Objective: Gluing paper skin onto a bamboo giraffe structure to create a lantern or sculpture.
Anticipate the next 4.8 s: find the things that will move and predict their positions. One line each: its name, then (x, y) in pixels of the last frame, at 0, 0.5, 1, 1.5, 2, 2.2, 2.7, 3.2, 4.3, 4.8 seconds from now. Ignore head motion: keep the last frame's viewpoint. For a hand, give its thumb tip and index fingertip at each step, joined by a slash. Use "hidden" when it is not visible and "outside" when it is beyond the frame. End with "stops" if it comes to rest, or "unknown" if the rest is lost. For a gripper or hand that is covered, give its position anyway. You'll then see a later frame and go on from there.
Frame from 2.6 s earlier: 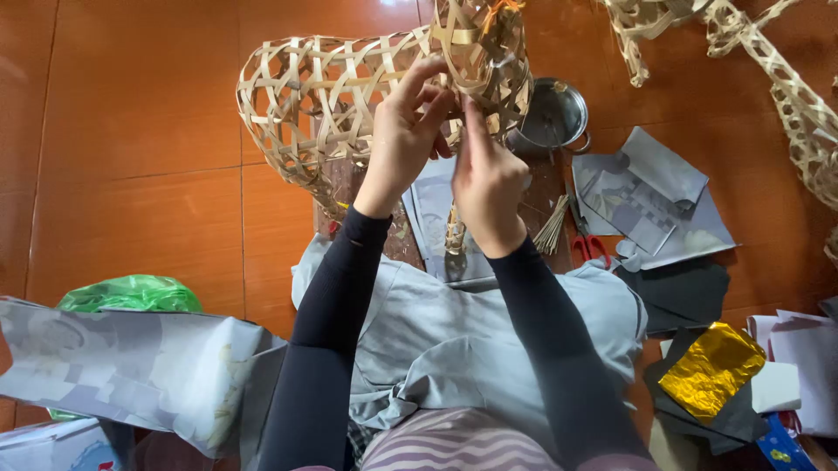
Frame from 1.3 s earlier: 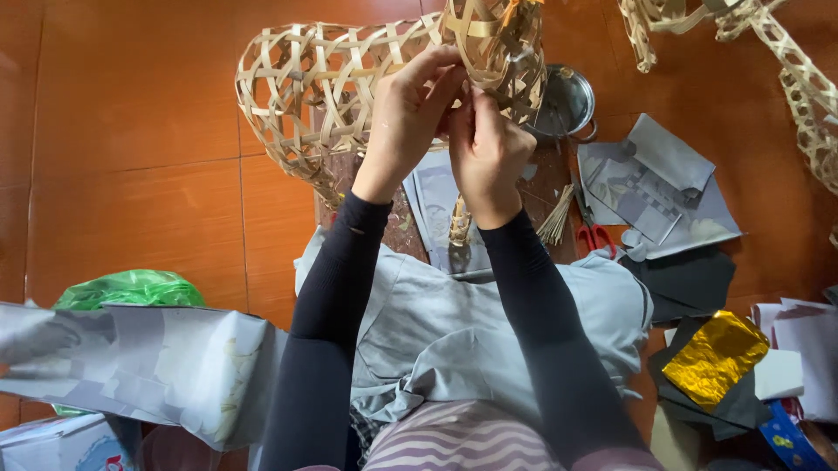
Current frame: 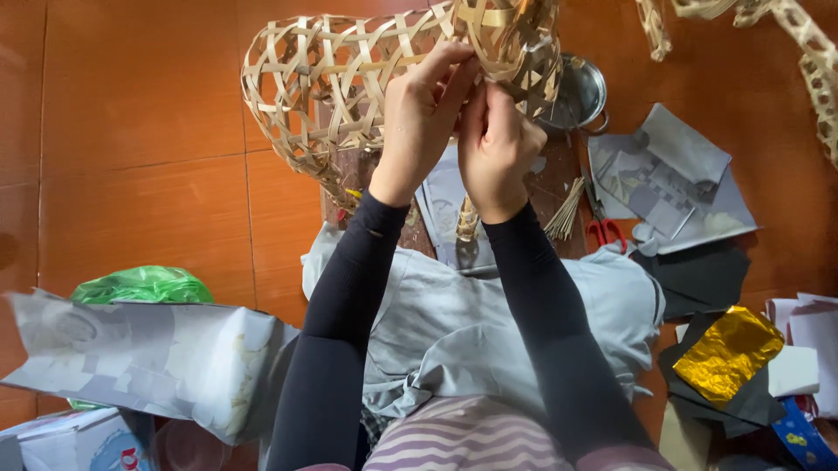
woven bamboo giraffe frame: (395, 72) (398, 72) (406, 75) (404, 62) (404, 62) (404, 62) (494, 44) (480, 92) (354, 67) (452, 99)
left hand: (471, 65)/(473, 56) (469, 67)/(470, 58) (466, 68)/(473, 51) (428, 133)/(427, 115) (476, 183)/(445, 146) (483, 154)/(438, 119) (465, 169)/(462, 125) (414, 194)/(406, 158) (344, 169)/(376, 161) (334, 172)/(378, 173)
right hand: (480, 82)/(480, 77) (480, 87)/(482, 79) (526, 140)/(531, 126) (513, 210)/(509, 204) (502, 246)/(499, 245) (499, 248)/(495, 247) (512, 211)/(541, 175) (497, 204)/(501, 184) (433, 240)/(430, 210) (537, 181)/(567, 146)

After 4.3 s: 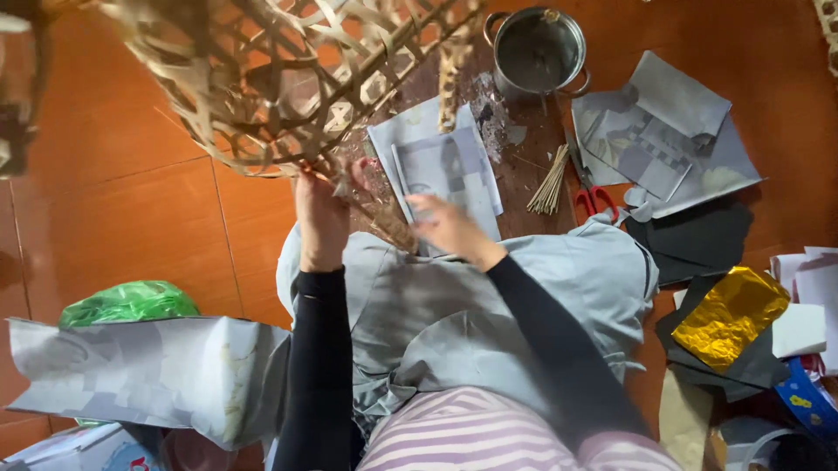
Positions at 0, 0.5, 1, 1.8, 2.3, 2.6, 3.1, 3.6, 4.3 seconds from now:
woven bamboo giraffe frame: (281, 65) (383, 94) (407, 94) (389, 84) (363, 72) (354, 75) (415, 62) (411, 69) (279, 72)
left hand: (300, 171)/(336, 157) (288, 176)/(335, 171) (294, 171)/(334, 147) (279, 163)/(311, 148) (378, 160)/(412, 126) (406, 185)/(376, 129) (373, 202)/(357, 181) (369, 189)/(358, 169) (294, 158)/(331, 134)
right hand: (412, 228)/(406, 198) (512, 159)/(542, 118) (525, 169)/(538, 155) (538, 193)/(587, 110) (433, 205)/(449, 161) (438, 189)/(444, 162) (456, 178)/(466, 163) (458, 182)/(466, 162) (397, 218)/(394, 187)

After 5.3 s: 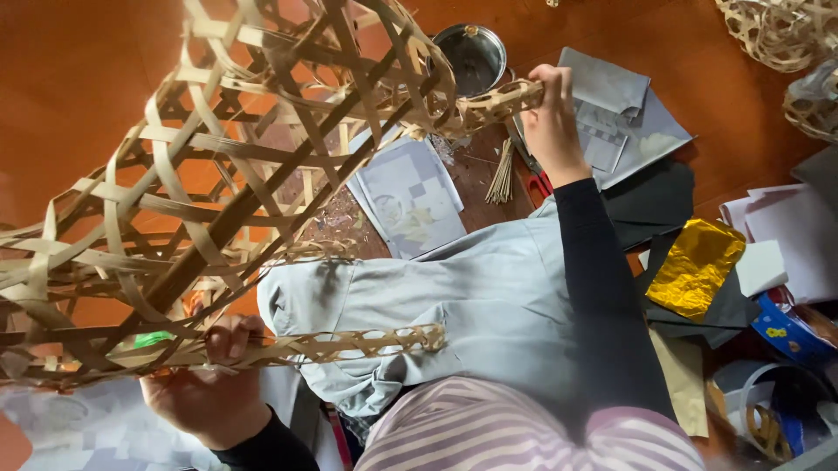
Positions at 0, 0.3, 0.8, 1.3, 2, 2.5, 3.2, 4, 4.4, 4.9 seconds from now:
woven bamboo giraffe frame: (236, 164) (226, 170) (228, 178) (171, 194) (378, 117) (376, 104) (363, 83) (386, 116) (365, 108) (349, 105)
left hand: (147, 356)/(187, 343) (153, 361)/(191, 361) (155, 380)/(197, 381) (157, 384)/(195, 355) (399, 260)/(389, 256) (352, 227)/(326, 204) (356, 198)/(289, 124) (352, 209)/(285, 131) (376, 170)/(352, 125) (379, 154)/(359, 107)
right hand: (522, 99)/(535, 78) (502, 116)/(538, 73) (442, 130)/(450, 104) (424, 143)/(456, 86) (431, 203)/(430, 181) (429, 203)/(421, 165) (358, 60)/outside (376, 64)/(371, 8) (369, 74)/(362, 16) (351, 31)/(358, 62)

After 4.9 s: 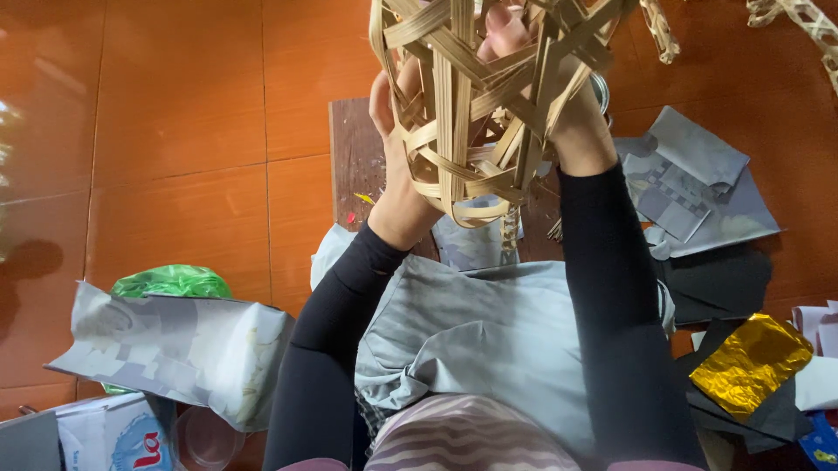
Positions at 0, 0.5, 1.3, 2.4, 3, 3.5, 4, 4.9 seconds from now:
woven bamboo giraffe frame: (474, 92) (484, 93) (500, 91) (625, 103) (604, 119) (532, 108) (466, 99) (439, 83)
left hand: (489, 145)/(490, 94) (439, 146)/(430, 97) (410, 214)/(400, 179) (372, 151)/(329, 106) (327, 145)/(314, 145) (421, 205)/(405, 167) (408, 222)/(402, 194) (392, 183)/(389, 162)
right hand: (503, 22)/(489, 55) (551, 76)/(533, 57) (542, 173)/(545, 152) outside (669, 89)/(663, 55) unknown

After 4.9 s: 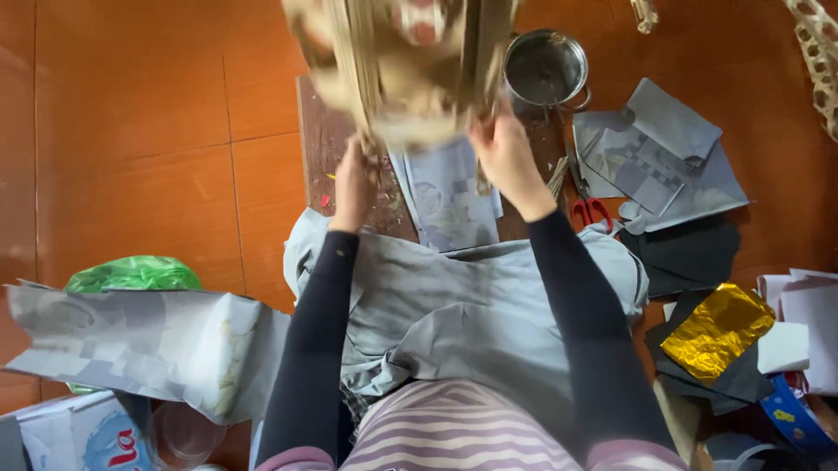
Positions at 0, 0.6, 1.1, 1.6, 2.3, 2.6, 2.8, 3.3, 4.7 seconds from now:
woven bamboo giraffe frame: (416, 52) outside (428, 19) (407, 25) (313, 42) (395, 71) (428, 103) (429, 95) (421, 97)
left hand: (373, 161)/(367, 139) (358, 126)/(348, 112) (365, 148)/(356, 120) (358, 156)/(350, 127) (344, 149)/(352, 147) (324, 150)/(338, 148) (343, 143)/(353, 145) (328, 139)/(358, 143) (308, 127)/(339, 123)
right hand: (466, 125)/(473, 88) (429, 65)/(432, 28) (453, 93)/(457, 74) (443, 110)/(450, 104) (407, 201)/(411, 170) (521, 193)/(538, 173) (528, 200)/(547, 181) (511, 202)/(520, 186) (506, 193)/(506, 183)

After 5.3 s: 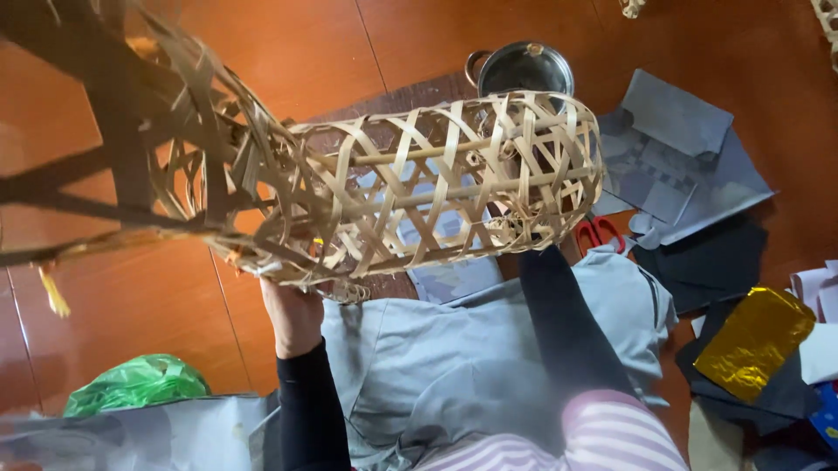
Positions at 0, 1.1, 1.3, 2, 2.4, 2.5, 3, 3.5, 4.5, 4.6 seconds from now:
woven bamboo giraffe frame: (386, 190) (352, 165) (317, 133) (374, 119) (379, 116) (365, 128) (289, 201) (310, 200) (316, 201) (299, 202)
left hand: (273, 260)/(292, 243) (243, 270)/(283, 236) (272, 263)/(290, 238) (336, 270)/(298, 251) (331, 260)/(327, 243) (332, 260)/(327, 244) (321, 302)/(309, 286) (288, 354)/(281, 330) (325, 239)/(309, 229) (329, 241)/(314, 233)
right hand: (497, 161)/(510, 134) (506, 233)/(508, 223) (471, 255)/(469, 244) (438, 244)/(442, 221) (442, 240)/(452, 218) (443, 241)/(453, 220) (450, 190)/(446, 150) (382, 130)/(389, 90) (441, 195)/(447, 162) (451, 201)/(455, 173)

